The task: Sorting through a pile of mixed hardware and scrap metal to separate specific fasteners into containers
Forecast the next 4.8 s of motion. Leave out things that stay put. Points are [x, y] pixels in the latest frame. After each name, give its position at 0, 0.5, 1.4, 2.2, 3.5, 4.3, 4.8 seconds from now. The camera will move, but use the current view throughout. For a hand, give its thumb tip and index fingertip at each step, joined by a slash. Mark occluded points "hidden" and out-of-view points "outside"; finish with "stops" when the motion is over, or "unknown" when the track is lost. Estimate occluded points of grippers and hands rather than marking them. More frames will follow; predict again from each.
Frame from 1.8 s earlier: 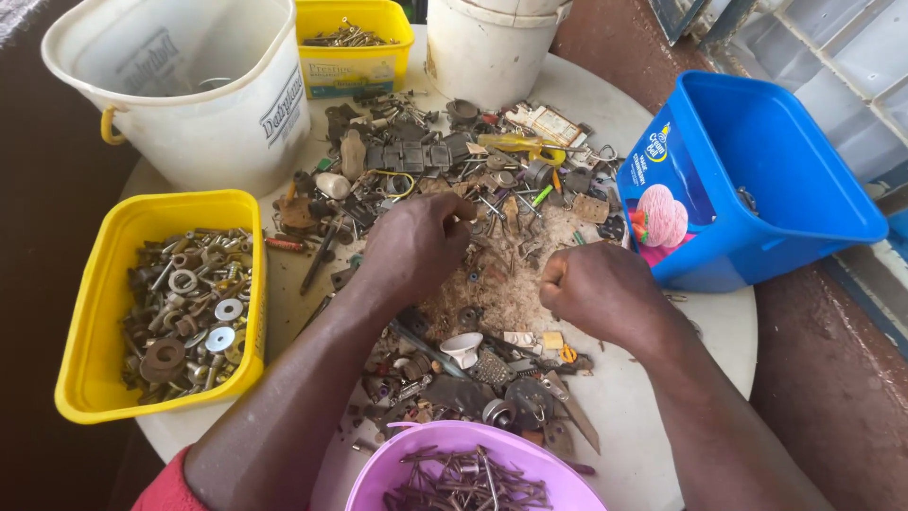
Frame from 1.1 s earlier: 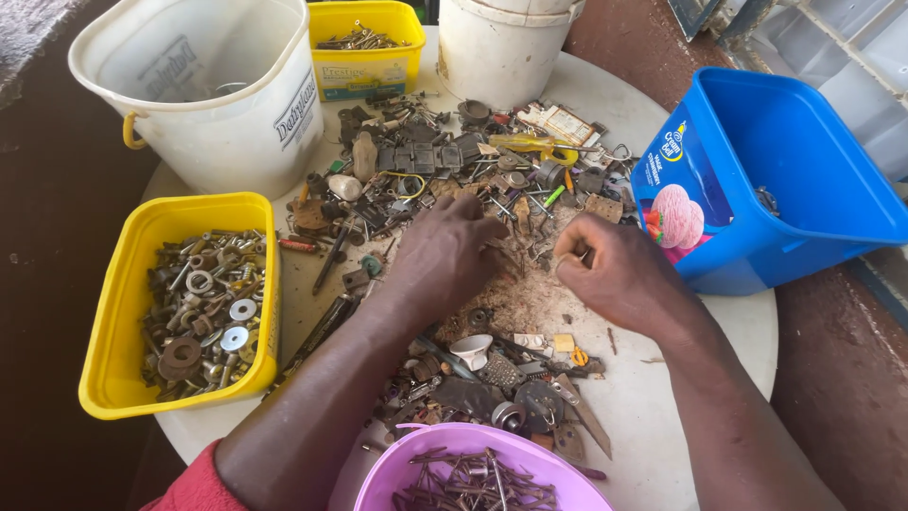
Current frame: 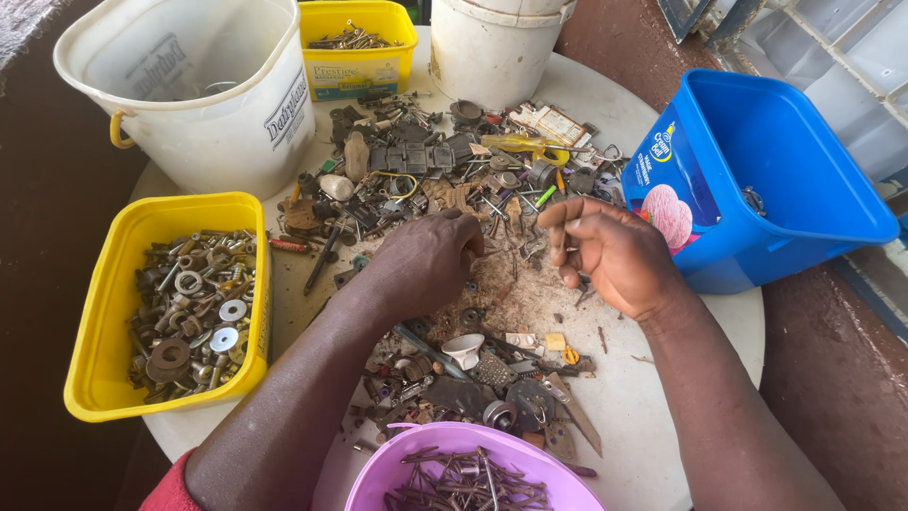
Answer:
small bunch of rusty nails: [572, 251] hidden hidden [539, 412] hidden hidden hidden
left hand: [469, 250]/[476, 255] [467, 248]/[470, 256] [461, 239]/[474, 228] [446, 237]/[472, 209] [456, 240]/[479, 213] [467, 246]/[484, 223] [471, 249]/[489, 239]
right hand: [569, 227]/[542, 223] [527, 265]/[512, 252] [537, 270]/[544, 275] [518, 455]/[481, 437] [643, 313]/[638, 310] [553, 275]/[538, 248] [551, 252]/[535, 228]

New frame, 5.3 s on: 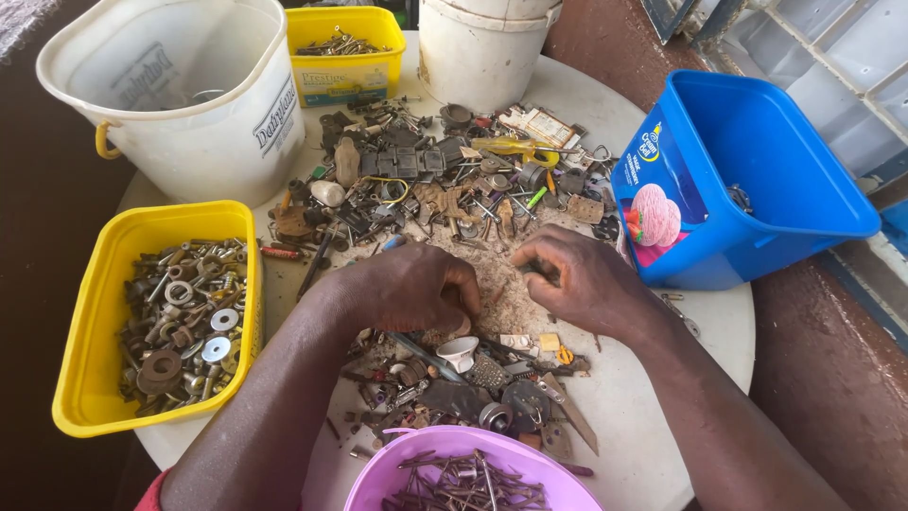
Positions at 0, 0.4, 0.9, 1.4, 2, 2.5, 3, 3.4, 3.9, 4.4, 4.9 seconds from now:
left hand: [463, 323]/[480, 312] [424, 212]/[440, 200] [413, 191]/[421, 163] [407, 183]/[412, 153] [410, 196]/[421, 176] [406, 195]/[416, 177] [420, 214]/[414, 198] [426, 211]/[422, 175] [385, 173]/[394, 134] [405, 189]/[417, 149] [389, 166]/[408, 127]
right hand: [533, 278]/[518, 264] [517, 315]/[498, 312] [507, 319]/[498, 324] [456, 280]/[453, 282] [467, 285]/[460, 286] [446, 254]/[443, 242] [163, 295]/[151, 284] [402, 256]/[398, 250] [444, 267]/[433, 274] [417, 359]/[414, 353] [460, 275]/[435, 282]

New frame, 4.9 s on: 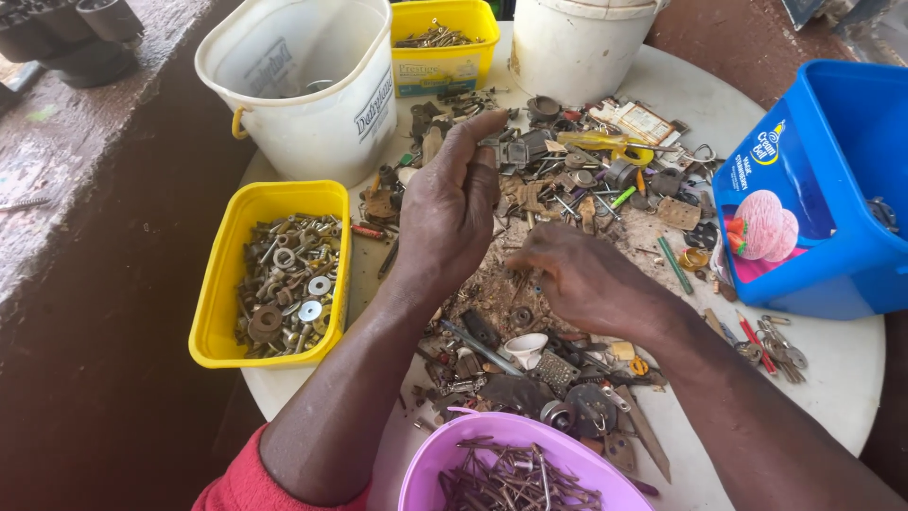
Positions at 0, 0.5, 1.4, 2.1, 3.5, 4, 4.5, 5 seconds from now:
thin metal nail: hidden hidden hidden hidden [536, 206] [519, 167] hidden hidden
left hand: [481, 152]/[503, 114] [470, 140]/[486, 99] [468, 141]/[479, 100] [473, 145]/[485, 108] [502, 199]/[509, 154] [491, 212]/[500, 218] [406, 276]/[429, 228] [416, 352]/[434, 274]
right hand: [537, 267]/[511, 272] [481, 284]/[473, 281] [498, 286]/[502, 300] [537, 323]/[529, 323] [464, 207]/[452, 190] [460, 141]/[445, 128] [520, 243]/[519, 253] [527, 309]/[511, 301]

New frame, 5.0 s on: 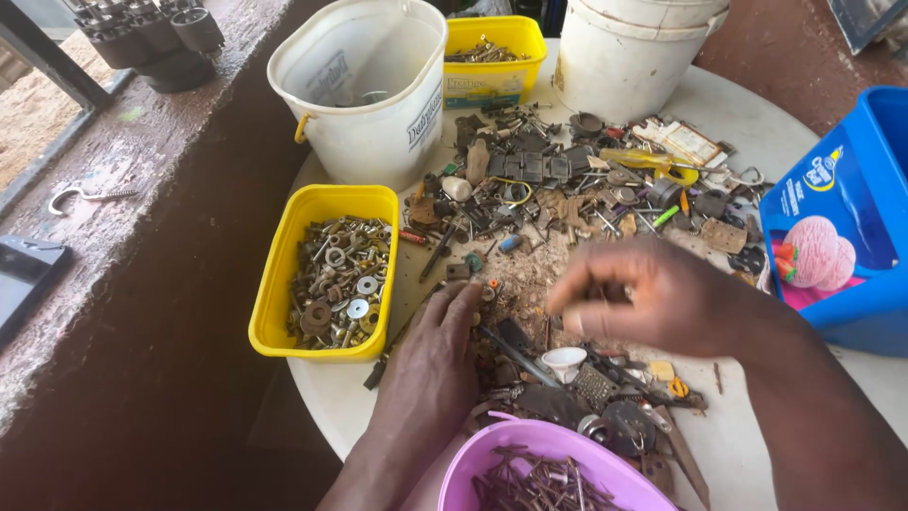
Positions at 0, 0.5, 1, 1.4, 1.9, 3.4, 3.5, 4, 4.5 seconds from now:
left hand: [454, 356]/[476, 281] [476, 351]/[485, 313] [421, 393]/[436, 354] [418, 392]/[431, 364] [424, 393]/[435, 368] [394, 401]/[410, 357] [373, 406]/[387, 362] [370, 409]/[380, 374] [397, 401]/[407, 388]
right hand: [571, 321]/[554, 312] [535, 261]/[523, 259] [521, 259]/[519, 269] [525, 265]/[511, 261] [533, 287]/[502, 291] [512, 311]/[490, 302] [520, 311]/[504, 307] [531, 300]/[514, 305] [541, 306]/[532, 307]

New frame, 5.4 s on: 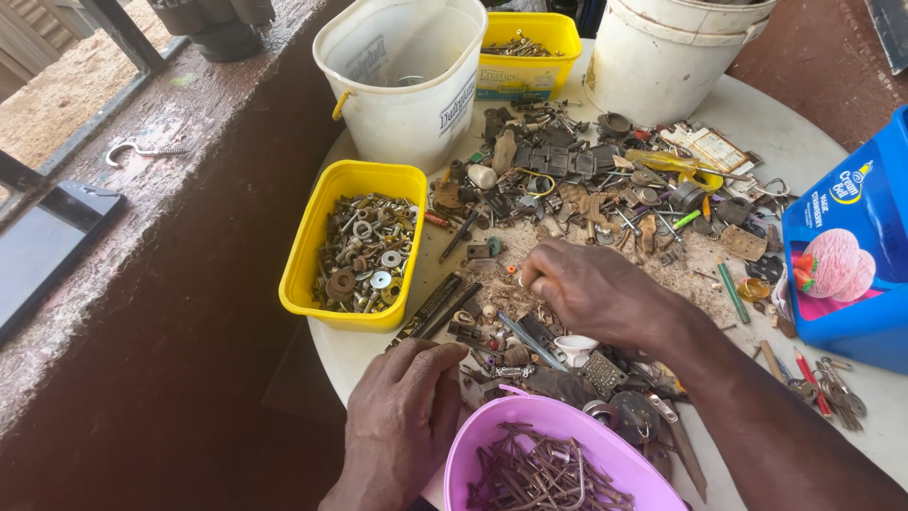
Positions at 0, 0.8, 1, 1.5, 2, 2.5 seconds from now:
left hand: [451, 366]/[462, 351] [522, 337]/[517, 336] [525, 345]/[520, 338] [509, 341]/[508, 337] [365, 253]/[375, 253] [552, 488]/[548, 480]
right hand: [543, 285]/[535, 289] [527, 327]/[531, 292] [537, 344]/[528, 323] [521, 340]/[526, 310] [539, 268]/[544, 266] [541, 267]/[542, 263]

